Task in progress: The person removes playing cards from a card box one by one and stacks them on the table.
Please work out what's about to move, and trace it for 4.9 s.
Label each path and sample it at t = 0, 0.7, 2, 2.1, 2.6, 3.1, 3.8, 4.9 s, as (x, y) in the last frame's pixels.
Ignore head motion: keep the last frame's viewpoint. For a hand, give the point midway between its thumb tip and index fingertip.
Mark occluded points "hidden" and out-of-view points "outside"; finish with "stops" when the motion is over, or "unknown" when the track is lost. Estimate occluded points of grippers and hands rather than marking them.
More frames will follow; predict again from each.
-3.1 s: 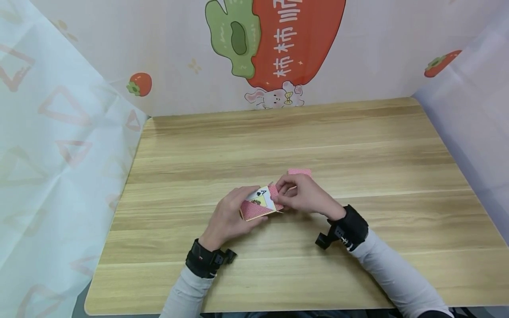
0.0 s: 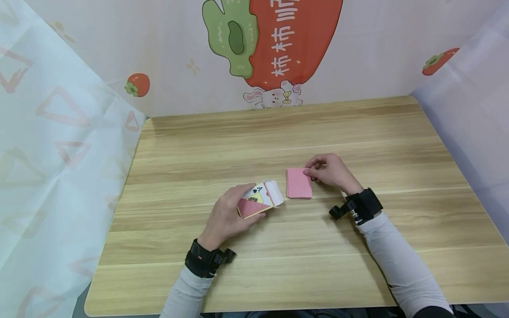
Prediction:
red-backed playing card: (299, 183) (299, 183) (298, 173) (298, 173) (298, 173) (298, 173) (298, 173) hidden
red-backed playing card: hidden hidden hidden hidden (274, 195) (278, 196) (287, 184) (301, 181)
right hand: (302, 171) (302, 170) (271, 199) (271, 200) (272, 200) (279, 193) (296, 174) (302, 169)

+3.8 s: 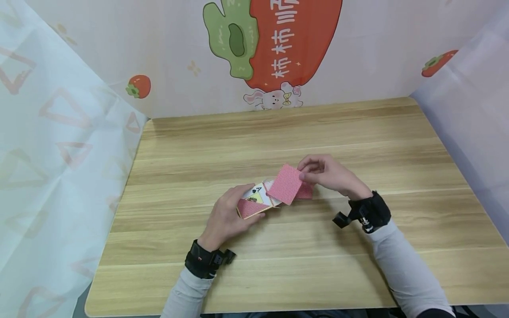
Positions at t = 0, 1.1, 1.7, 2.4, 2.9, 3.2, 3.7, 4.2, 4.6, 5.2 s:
red-backed playing card: (285, 184) (300, 181) stops
red-backed playing card: hidden hidden hidden hidden hidden hidden hidden (273, 194) (277, 196) (285, 182)
right hand: (296, 175) (302, 169) (302, 170) (302, 171) (298, 170) (284, 181) (271, 200) (272, 202) (277, 197) (295, 175)

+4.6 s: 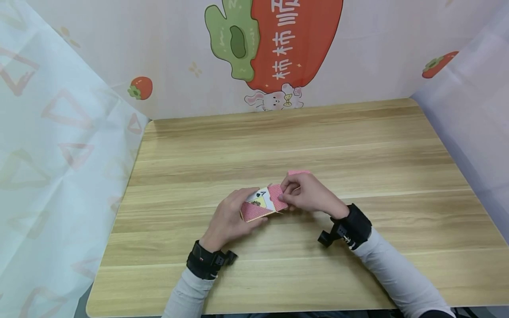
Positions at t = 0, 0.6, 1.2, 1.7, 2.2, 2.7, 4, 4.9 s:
red-backed playing card: (278, 197) (287, 183) (299, 176) (302, 182) (301, 183) (300, 183) hidden (304, 186)
right hand: (278, 198) (296, 176) (303, 166) (303, 170) (303, 171) (302, 172) (277, 191) (275, 203)

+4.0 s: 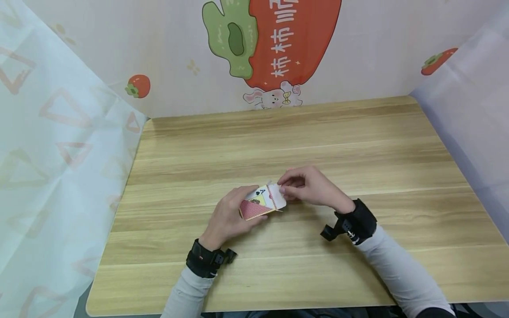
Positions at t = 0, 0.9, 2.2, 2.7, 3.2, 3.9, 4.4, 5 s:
red-backed playing card: hidden (275, 195) (306, 177) (301, 181) stops
right hand: (276, 189) (274, 201) (304, 163) (301, 168) (301, 169) (301, 169) (298, 166) (276, 188)

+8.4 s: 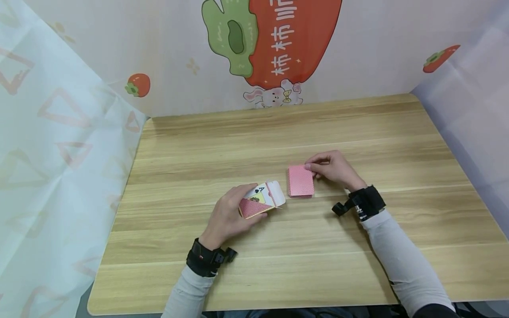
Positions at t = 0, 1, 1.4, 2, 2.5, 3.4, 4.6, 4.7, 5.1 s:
red-backed playing card: hidden hidden hidden hidden hidden (275, 193) (283, 185) (283, 182) (297, 174)
right hand: (302, 167) (301, 167) (301, 168) (295, 166) (274, 192) (273, 198) (293, 178) (295, 175) (303, 160)

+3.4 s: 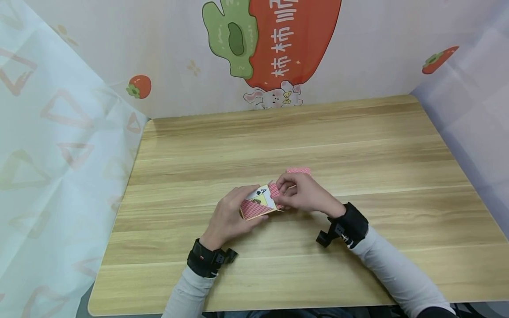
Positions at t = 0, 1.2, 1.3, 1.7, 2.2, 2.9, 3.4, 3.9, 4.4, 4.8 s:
red-backed playing card: (275, 193) (282, 186) (283, 183) (297, 174) (301, 180) (301, 181) (300, 182) (300, 182) (300, 183) hidden
right hand: (273, 198) (293, 179) (295, 176) (303, 161) (303, 166) (302, 168) (302, 168) (301, 169) (298, 164) (280, 189)

